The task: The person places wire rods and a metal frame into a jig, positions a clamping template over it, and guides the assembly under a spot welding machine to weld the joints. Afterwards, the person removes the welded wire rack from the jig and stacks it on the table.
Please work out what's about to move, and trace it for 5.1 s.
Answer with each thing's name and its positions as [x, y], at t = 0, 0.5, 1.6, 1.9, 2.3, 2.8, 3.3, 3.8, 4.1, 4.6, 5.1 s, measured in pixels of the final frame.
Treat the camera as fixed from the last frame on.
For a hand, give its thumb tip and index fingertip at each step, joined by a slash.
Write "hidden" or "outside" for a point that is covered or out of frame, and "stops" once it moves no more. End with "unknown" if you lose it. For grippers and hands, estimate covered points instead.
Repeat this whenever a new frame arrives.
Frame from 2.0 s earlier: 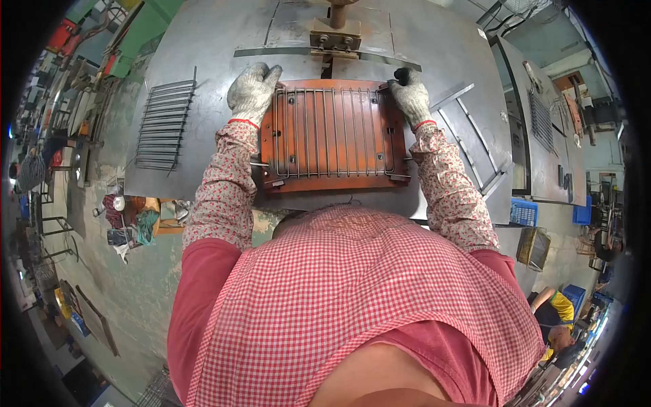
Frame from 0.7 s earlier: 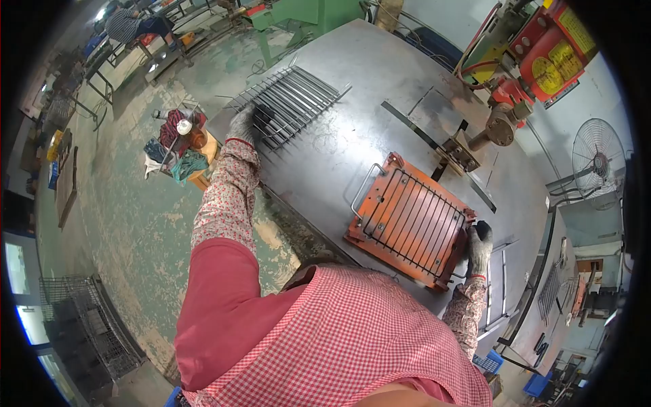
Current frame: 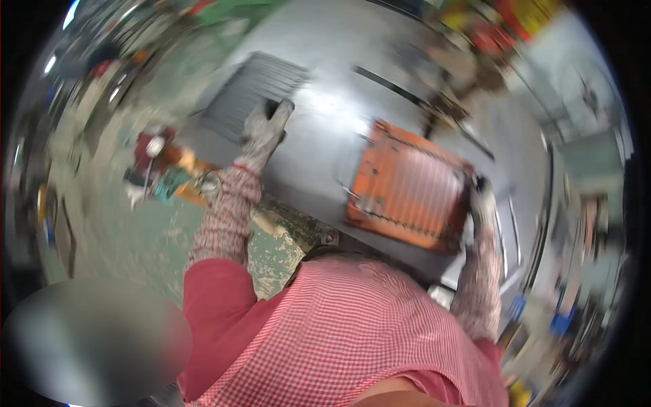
orange jig with handles: [410, 188] [382, 262] [397, 349] [396, 346] [397, 349] [396, 350] [396, 351] [396, 350] [397, 353] [397, 349] [401, 371]
left hand: [286, 107]/[273, 112] [348, 209]/[349, 221] [429, 334]/[429, 334] [431, 331]/[430, 329] [431, 332]/[430, 330] [431, 332]/[428, 329] [431, 332]/[428, 329] [431, 333]/[428, 329] [438, 333]/[432, 329] [420, 336]/[420, 323] [404, 352]/[401, 341]
right hand: [471, 181]/[477, 178] [430, 305]/[438, 301] outside outside outside outside outside outside outside [366, 373]/[360, 374] [402, 351]/[398, 349]

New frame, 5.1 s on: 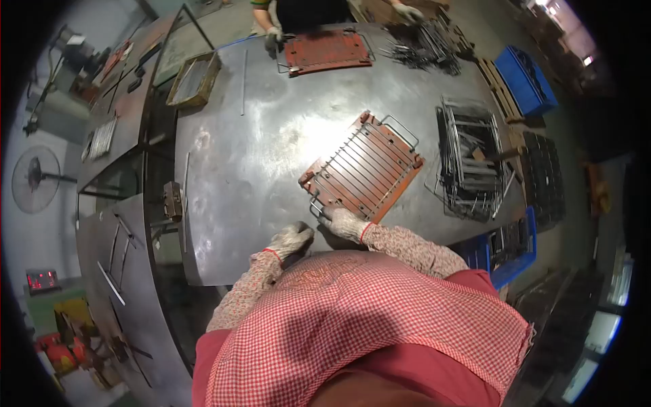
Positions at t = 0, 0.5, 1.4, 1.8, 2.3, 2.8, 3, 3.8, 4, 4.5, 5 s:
orange jig with handles: [361, 170] [392, 108] [398, 108] stops
metal clamping template: [117, 256] [117, 256] [195, 222] [313, 203] [325, 197] [322, 196] [313, 203] [303, 211] stops
left hand: [312, 231]/[308, 232] [170, 224]/[150, 228] [235, 243]/[239, 242] [253, 241]/[253, 241] [252, 239]/[250, 239] [234, 242]/[238, 247] [234, 243]/[238, 247] [236, 252]/[241, 251] stops
right hand: [321, 218]/[326, 215] [376, 148]/[379, 138] [213, 221]/[217, 227] [351, 209]/[352, 216] [365, 205]/[366, 213] [360, 214]/[358, 221] [353, 220]/[350, 227] [348, 225]/[347, 233] stops

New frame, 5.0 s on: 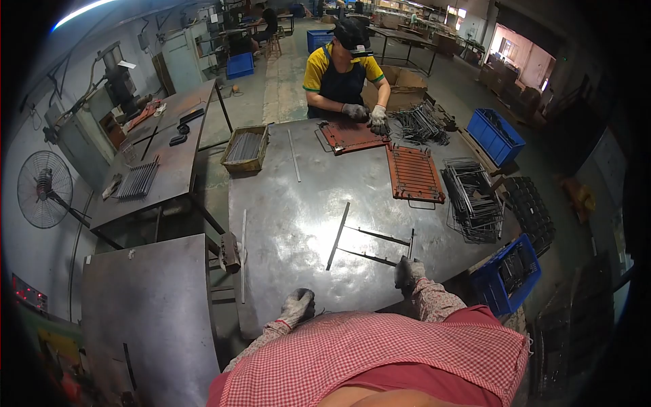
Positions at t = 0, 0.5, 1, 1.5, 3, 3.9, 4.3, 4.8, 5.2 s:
orange jig with handles: [354, 135] [354, 135] [354, 135] [354, 135] [321, 262] [319, 270] [282, 307] [229, 352] [204, 361]
metal clamping template: [372, 245] [373, 246] [374, 245] [391, 242] [325, 251] [328, 266] [290, 310] [224, 362] [196, 369]
welded wire rack: hidden hidden hidden hidden [324, 255] [329, 267] [291, 310] [226, 362] [198, 369]
left hand: [311, 293]/[313, 296] [311, 293]/[312, 295] [312, 290]/[311, 292] [311, 286]/[313, 289] [300, 275]/[282, 287] [310, 298]/[294, 312] [276, 358]/[271, 369] [234, 406]/outside outside
right hand: [403, 258]/[402, 265] [403, 258]/[403, 264] [404, 258]/[404, 263] [423, 247]/[423, 255] [356, 230]/[366, 225] [350, 232]/[354, 215] [311, 260]/[313, 244] [220, 313]/[220, 292] [184, 327]/[187, 310]

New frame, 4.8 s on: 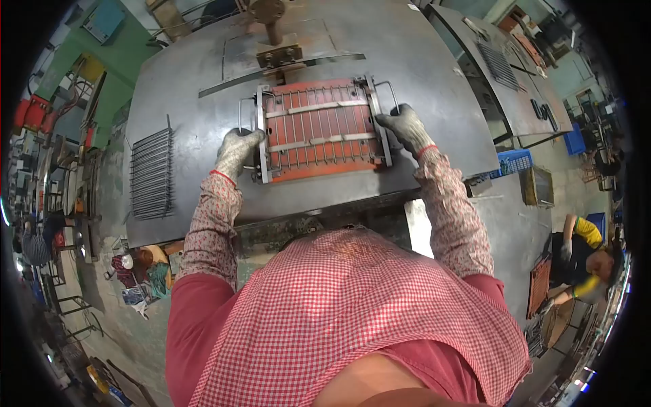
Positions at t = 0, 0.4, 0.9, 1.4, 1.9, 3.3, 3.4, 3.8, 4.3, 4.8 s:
orange jig with handles: [320, 129] [295, 93] [305, 91] [303, 91] [264, 91] [285, 90] [285, 89] [288, 91] [299, 92] [302, 90]
metal clamping template: [319, 124] [300, 96] [312, 93] [312, 92] [275, 101] [297, 98] [296, 96] [301, 100] [310, 96] [312, 95]
welded wire rack: [320, 126] [299, 96] [311, 93] [309, 92] [273, 101] [293, 95] [293, 94] [297, 96] [306, 95] [309, 92]
left hand: [262, 136]/[252, 140] [242, 106]/[235, 114] [256, 100]/[246, 110] [256, 99]/[246, 110] [218, 111]/[213, 122] [241, 102]/[221, 101] [242, 100]/[223, 100] [246, 106]/[223, 104] [254, 103]/[233, 102] [256, 103]/[237, 101]
right hand: [380, 120]/[398, 119] [348, 81]/[364, 83] [362, 76]/[376, 80] [361, 77]/[375, 79] [322, 85]/[343, 83] [352, 86]/[370, 79] [352, 83]/[369, 77] [353, 83]/[370, 82] [360, 77]/[373, 79] [363, 78]/[374, 82]

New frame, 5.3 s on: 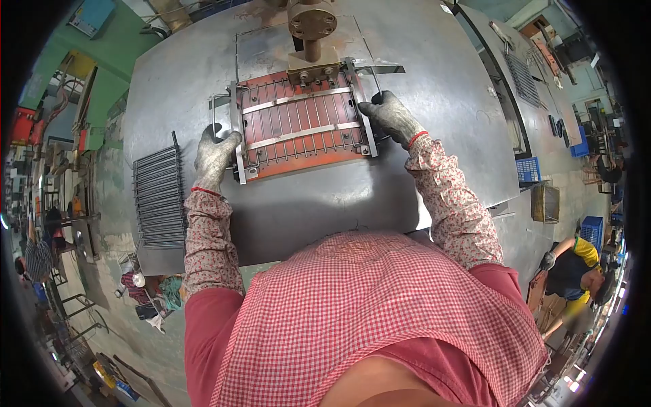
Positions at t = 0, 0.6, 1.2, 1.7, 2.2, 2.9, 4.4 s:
orange jig with handles: [302, 122] [326, 150] [331, 151] [342, 164] [337, 160] [332, 162] [405, 223]
metal clamping template: [301, 116] [328, 146] [466, 108] [391, 47] stops
welded wire rack: [302, 119] [325, 148] [330, 146] [338, 160] [337, 170] [158, 199] hidden
left hand: [238, 135]/[219, 130] [256, 134]/[236, 135] [259, 109]/[246, 112] [259, 129]/[248, 134] [295, 168]/[292, 160] [140, 242]/[145, 233] [348, 153]/[345, 159]
right hand: [362, 105]/[378, 102] [385, 141]/[404, 112] [508, 148]/[509, 140] [383, 96]/[392, 84] [382, 85]/[386, 80] [394, 136]/[399, 112] [448, 252]/[453, 249]

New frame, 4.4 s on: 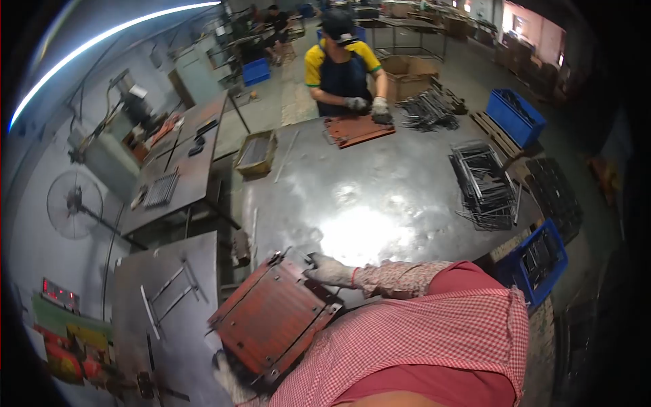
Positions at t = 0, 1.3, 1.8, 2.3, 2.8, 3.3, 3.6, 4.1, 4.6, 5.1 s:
orange jig with handles: [275, 317] [393, 223] [391, 227] [393, 224] [392, 225] [394, 225] [394, 226] [376, 233] [394, 213] [393, 214]
thin rectangular wire frame: hidden hidden hidden hidden hidden hidden hidden hidden [506, 183] [507, 163]
left hand: [219, 355]/[226, 355] [348, 225]/[342, 231] [340, 234]/[336, 239] [347, 227]/[341, 232] [346, 227]/[340, 232] [346, 227]/[340, 232] [339, 230]/[334, 234] [332, 239]/[326, 242] [352, 217]/[353, 223] [351, 217]/[351, 222]
right hand: [305, 274]/[311, 261] [436, 215]/[439, 217] [435, 216]/[439, 218] [435, 217]/[438, 218] [435, 216]/[439, 218] [435, 216]/[438, 218] [435, 209]/[437, 207] [514, 194]/[520, 200] [523, 187]/[525, 190] [525, 171]/[522, 173]

